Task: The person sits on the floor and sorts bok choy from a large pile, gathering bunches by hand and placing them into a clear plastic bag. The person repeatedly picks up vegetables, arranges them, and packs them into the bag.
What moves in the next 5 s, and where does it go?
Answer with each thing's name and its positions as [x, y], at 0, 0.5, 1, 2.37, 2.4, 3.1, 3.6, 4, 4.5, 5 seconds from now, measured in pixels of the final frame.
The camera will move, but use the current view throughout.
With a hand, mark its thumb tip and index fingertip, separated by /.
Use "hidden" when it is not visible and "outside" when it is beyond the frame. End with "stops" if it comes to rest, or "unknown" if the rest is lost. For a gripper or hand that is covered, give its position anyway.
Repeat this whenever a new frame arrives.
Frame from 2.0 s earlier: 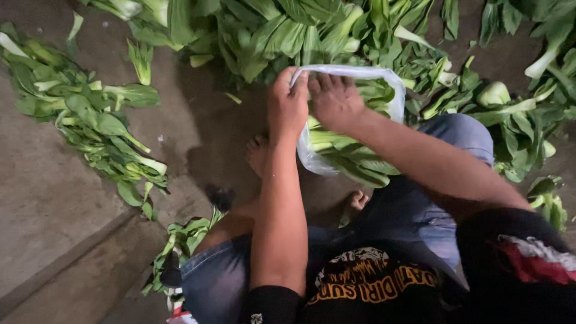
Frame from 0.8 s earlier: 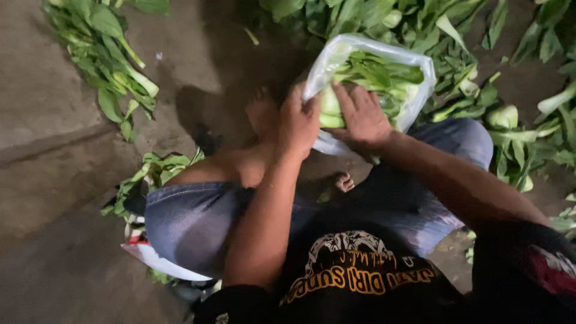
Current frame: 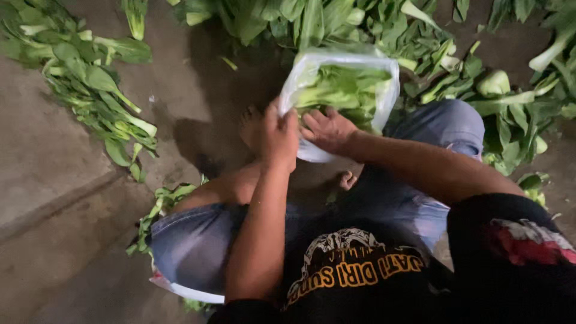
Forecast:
clear plastic bag of bok choy: [340, 103] [335, 103] [344, 102] [330, 108] [330, 110] [333, 104] [355, 88] stops
left hand: [293, 112]/[289, 99] [286, 106]/[287, 98] [285, 101]/[283, 98] [306, 35]/[304, 35] [304, 37]/[302, 37] [306, 30]/[307, 15] outside [434, 15]/outside [458, 22]/outside [490, 23]/outside
right hand: [313, 138]/[299, 127] [317, 152]/[297, 132] [425, 177]/[403, 155] [297, 97]/[308, 61] [297, 96]/[309, 62] [395, 37]/[386, 37] outside outside outside [530, 50]/[574, 16]

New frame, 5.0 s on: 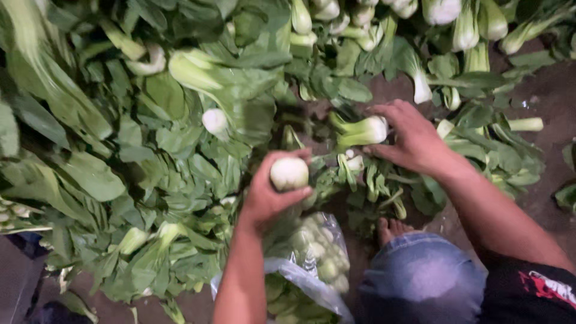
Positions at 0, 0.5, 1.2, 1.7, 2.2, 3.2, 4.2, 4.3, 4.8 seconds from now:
bunch of bok choy: [290, 176] [305, 170] [277, 175] [285, 172] [284, 209] [263, 231] [254, 227] [248, 231] [249, 231]
left hand: [309, 193]/[297, 160] [306, 191]/[298, 136] [263, 193]/[246, 139] [282, 183]/[265, 137] [254, 189]/[264, 163] [234, 216]/[239, 186] [225, 223]/[230, 189] [220, 233]/[222, 195] [235, 235]/[224, 191]
right hand: [369, 149]/[367, 111] [331, 173]/[315, 133] [366, 24]/outside [298, 176]/[291, 142] [322, 6]/[336, 6] [329, 55]/[349, 50] [353, 173]/[340, 144] [351, 180]/[341, 148] [348, 184]/[334, 156]

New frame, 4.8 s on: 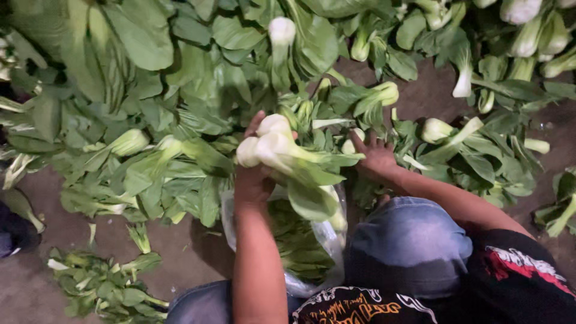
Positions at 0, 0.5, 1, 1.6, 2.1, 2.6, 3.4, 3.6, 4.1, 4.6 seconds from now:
bunch of bok choy: [284, 157] [292, 140] [299, 136] [256, 91] [284, 166] [302, 220] [288, 246] [287, 243] [296, 228] [281, 241]
left hand: [274, 155]/[263, 113] [297, 162]/[269, 104] [279, 154]/[268, 98] [256, 105]/[228, 78] [249, 214]/[246, 137] [249, 249]/[247, 236] [245, 258]/[241, 250] [244, 253]/[240, 245] [246, 205]/[241, 200] [244, 207]/[242, 201]
right hand: [357, 160]/[353, 129] [349, 169]/[372, 79] [321, 161]/[321, 71] [250, 138]/[244, 88] [257, 223]/[276, 156] [310, 253]/[303, 180] [289, 269]/[260, 220] [282, 259]/[253, 220] [283, 239]/[271, 193] [265, 261]/[250, 212]

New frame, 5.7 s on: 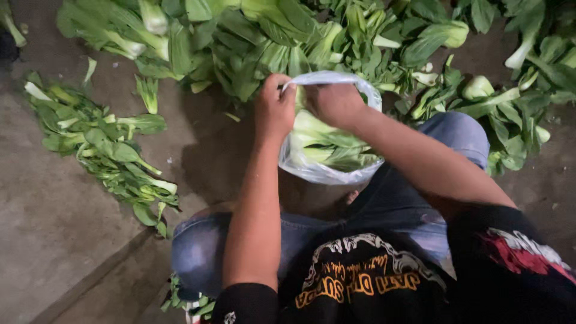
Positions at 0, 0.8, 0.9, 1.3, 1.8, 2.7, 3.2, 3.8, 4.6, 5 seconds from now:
clear plastic bag of bok choy: [330, 128] [333, 130] [333, 129] [328, 131] [325, 140] [335, 132] [338, 128] [336, 135] [326, 128] [273, 140]
bunch of bok choy: [326, 133] [330, 142] [330, 140] [326, 131] [327, 127] [323, 130] [325, 127] [326, 131] [320, 127] [272, 139]
left hand: [293, 86]/[290, 84] [302, 91]/[302, 85] [301, 89]/[301, 83] [285, 140]/[273, 128] [286, 148]/[283, 138] [285, 72]/[278, 74] [286, 77]/[282, 79] [278, 88]/[274, 89] [256, 150]/[252, 145] [197, 110]/[199, 101]
right hand: [307, 107]/[310, 93] [303, 111]/[303, 93] [301, 111]/[303, 93] [310, 150]/[294, 118] [313, 172]/[291, 158] [310, 111]/[307, 89] [303, 92]/[302, 80] [312, 110]/[309, 88] [366, 101]/[383, 83] [344, 157]/[349, 140]

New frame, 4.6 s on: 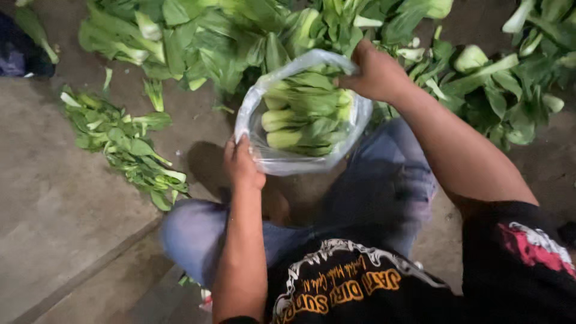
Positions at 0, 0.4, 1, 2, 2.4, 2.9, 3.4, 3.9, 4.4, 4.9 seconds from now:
clear plastic bag of bok choy: [304, 112] [247, 125] [214, 139] [209, 140] stops
bunch of bok choy: [304, 112] [250, 127] [223, 133] [221, 115] stops
bunch of bok choy: hidden hidden hidden [331, 102] [298, 105] [321, 87] [313, 120] [312, 79] [319, 76] [359, 54]
left hand: [244, 138]/[242, 134] [181, 104]/[182, 96] [179, 86]/[183, 75] [340, 116]/[325, 100] [311, 107]/[286, 91] [314, 92]/[302, 73] [304, 120]/[297, 105] [311, 89]/[298, 67] [331, 51]/[315, 39] [367, 43]/[347, 17]
right hand: [341, 83]/[357, 63] [317, 138]/[320, 122] [380, 97]/[379, 76] [346, 89]/[331, 66] [351, 36]/[347, 12] [344, 81]/[335, 68] [325, 60]/[314, 46] [407, 55]/[403, 24] [358, 71]/[364, 64] [365, 49]/[363, 38]

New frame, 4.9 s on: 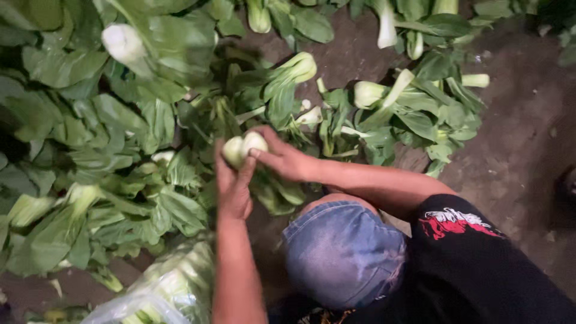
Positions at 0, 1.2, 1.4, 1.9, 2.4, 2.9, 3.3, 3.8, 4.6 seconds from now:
bunch of bok choy: [252, 160] [210, 223] [218, 215] [223, 171] [232, 161] [229, 163] [226, 166] [221, 176] [224, 180]
left hand: [249, 157]/[217, 136] [176, 233]/[201, 156] [190, 227]/[208, 151] [245, 217]/[225, 134] [203, 176]/[217, 122] [187, 178]/[214, 122] [189, 184]/[212, 124] [186, 192]/[194, 132] [227, 214]/[184, 149]
right hand: [255, 152]/[249, 134] outside outside [339, 126]/[334, 92] [258, 153]/[231, 90] outside [417, 19]/outside outside [268, 202]/[222, 128]

